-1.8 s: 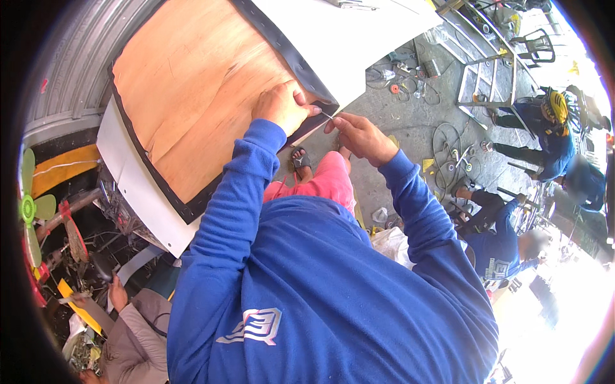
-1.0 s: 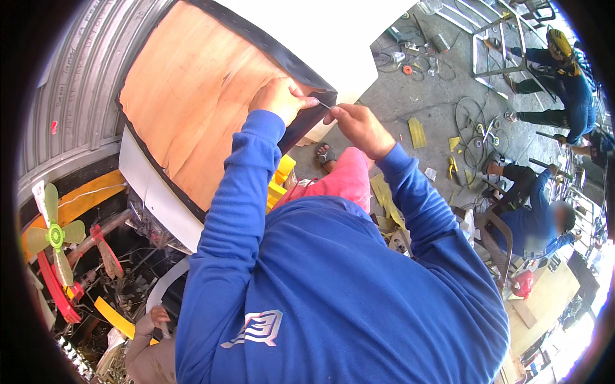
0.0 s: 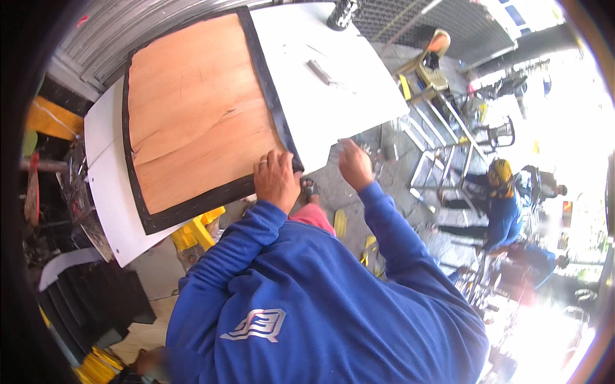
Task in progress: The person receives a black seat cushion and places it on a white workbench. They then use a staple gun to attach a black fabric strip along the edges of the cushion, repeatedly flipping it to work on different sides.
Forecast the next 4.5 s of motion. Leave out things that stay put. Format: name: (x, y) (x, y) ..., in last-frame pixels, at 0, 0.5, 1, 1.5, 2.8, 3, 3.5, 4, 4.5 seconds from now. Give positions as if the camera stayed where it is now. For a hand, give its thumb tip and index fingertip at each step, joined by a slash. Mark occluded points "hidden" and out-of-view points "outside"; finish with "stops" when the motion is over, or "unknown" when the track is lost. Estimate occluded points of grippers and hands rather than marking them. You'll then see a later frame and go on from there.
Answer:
black seat cushion with plywood back: (202, 115) (207, 106) (209, 127) (186, 123) (130, 145) (127, 154) (131, 165) (110, 151) (101, 166)
long thin metal rod: (324, 55) (334, 63) (380, 32) (158, 104) (46, 216) (45, 263) (60, 316) hidden hidden
left hand: (298, 174)/(287, 153) (297, 177)/(287, 175) (284, 173)/(277, 177) (216, 176)/(206, 181) (94, 237)/(95, 238) (100, 241)/(102, 241) (95, 240)/(94, 246) (64, 239)/(64, 239) (58, 247)/(57, 246)
right hand: (340, 154)/(339, 147) (355, 87)/(356, 84) (348, 66)/(342, 59) (155, 131)/(140, 123) (56, 196)/(57, 189) (59, 227)/(58, 222) (71, 263)/(78, 255) unknown

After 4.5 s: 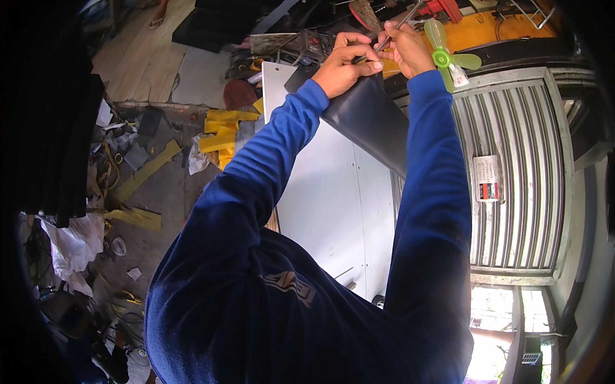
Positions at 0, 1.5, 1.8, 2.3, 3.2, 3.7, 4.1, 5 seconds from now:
black seat cushion with plywood back: (360, 115) (352, 144) (344, 164) (354, 196) (357, 188) (352, 184) (343, 192) (353, 188)
long thin metal rod: (400, 24) (408, 55) (435, 141) (353, 267) (366, 288) stops
metal staple gun: (350, 286) (350, 286) (350, 286) (350, 286) (350, 286) (350, 286) (350, 286) (334, 272)
left hand: (379, 67)/(378, 65) (365, 108)/(364, 111) (299, 197)/(301, 192) (278, 211)/(296, 195) (285, 205)/(278, 197) (286, 211)/(280, 207) (288, 213)/(283, 209) (276, 190)/(276, 162)
right hand: (385, 24)/(382, 27) (439, 15)/(431, 14) (437, 127)/(430, 141) (335, 276)/(340, 273) (291, 207)/(295, 203) (292, 203)/(308, 174) (289, 202)/(309, 174) (349, 264)/(363, 270)

